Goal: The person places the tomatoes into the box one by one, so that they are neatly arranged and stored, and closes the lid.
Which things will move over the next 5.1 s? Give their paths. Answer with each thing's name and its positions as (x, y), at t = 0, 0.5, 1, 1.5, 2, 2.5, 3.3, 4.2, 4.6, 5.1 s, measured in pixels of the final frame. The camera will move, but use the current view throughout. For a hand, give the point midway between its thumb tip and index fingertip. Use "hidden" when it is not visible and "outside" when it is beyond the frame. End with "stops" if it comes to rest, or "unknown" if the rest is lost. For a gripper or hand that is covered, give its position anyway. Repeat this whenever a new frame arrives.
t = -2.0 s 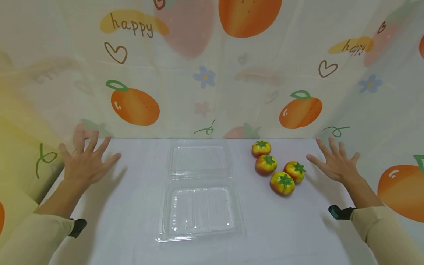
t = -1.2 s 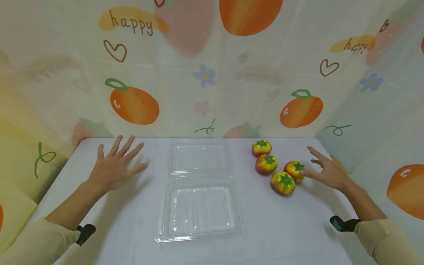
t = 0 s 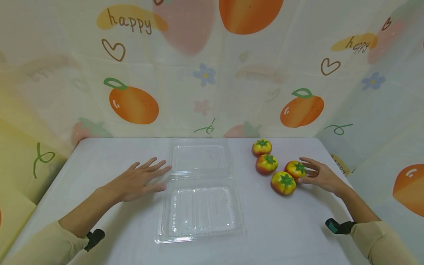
yellow-red tomato: (295, 171) (295, 171) (298, 169) (299, 162) (294, 153) (279, 150) (234, 164) (190, 188) (183, 196) (181, 198)
right hand: (294, 167) (294, 169) (295, 167) (297, 160) (292, 151) (277, 148) (232, 162) (186, 187) (179, 196) (177, 197)

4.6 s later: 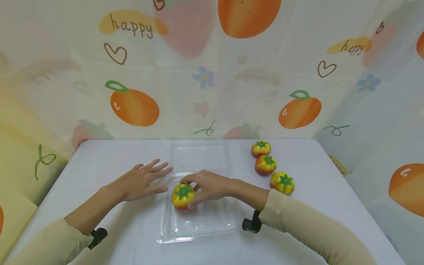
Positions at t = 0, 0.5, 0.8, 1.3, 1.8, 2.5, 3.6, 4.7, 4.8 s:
yellow-red tomato: (283, 183) (283, 183) (283, 183) (283, 183) (283, 183) (283, 183) (283, 182) (271, 168) (267, 169)
right hand: (180, 196) (178, 197) (178, 197) (184, 195) (221, 179) (275, 165) (279, 181) (267, 168) (262, 168)

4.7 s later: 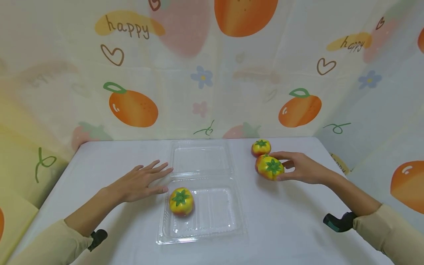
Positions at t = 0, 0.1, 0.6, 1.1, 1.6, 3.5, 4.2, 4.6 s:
yellow-red tomato: (270, 168) (266, 169) (234, 181) (213, 203) (202, 215) (186, 222) stops
right hand: (267, 167) (262, 168) (231, 179) (211, 201) (198, 213) (184, 218) (215, 170) (241, 137)

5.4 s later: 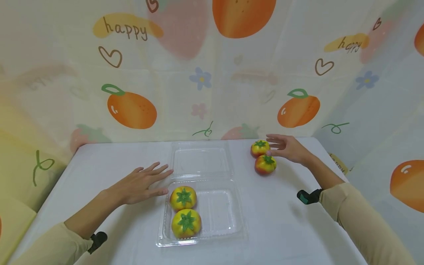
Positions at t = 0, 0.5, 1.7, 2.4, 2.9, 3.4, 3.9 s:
yellow-red tomato: (265, 165) (265, 164) (265, 165) (265, 163) (250, 164) (232, 175) (221, 188)
right hand: (262, 144) (263, 157) (262, 161) (261, 160) (247, 161) (228, 172) (214, 186)

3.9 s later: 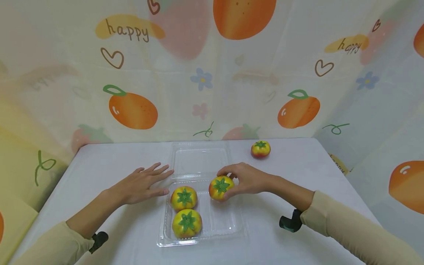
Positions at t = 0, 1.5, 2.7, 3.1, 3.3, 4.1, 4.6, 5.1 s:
yellow-red tomato: (221, 188) (219, 197) stops
yellow-red tomato: (260, 149) (260, 149) (260, 149) (260, 149) (260, 149) (262, 150) (265, 153) (263, 158)
right hand: (215, 187) (216, 196) (257, 136) (259, 141) (259, 143) (259, 146) (261, 150) (260, 155)

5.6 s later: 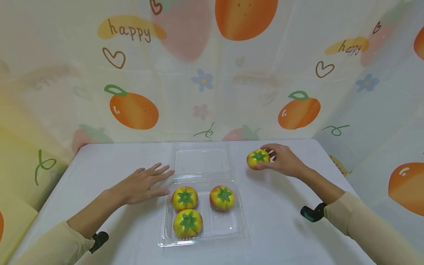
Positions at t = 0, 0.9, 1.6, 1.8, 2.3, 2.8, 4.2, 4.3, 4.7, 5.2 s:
yellow-red tomato: (258, 159) (236, 183) (227, 209) (225, 213) (225, 219) stops
right hand: (254, 158) (232, 184) (222, 210) (221, 214) (220, 218) (222, 216) (232, 147) (231, 149) (228, 148) (229, 144)

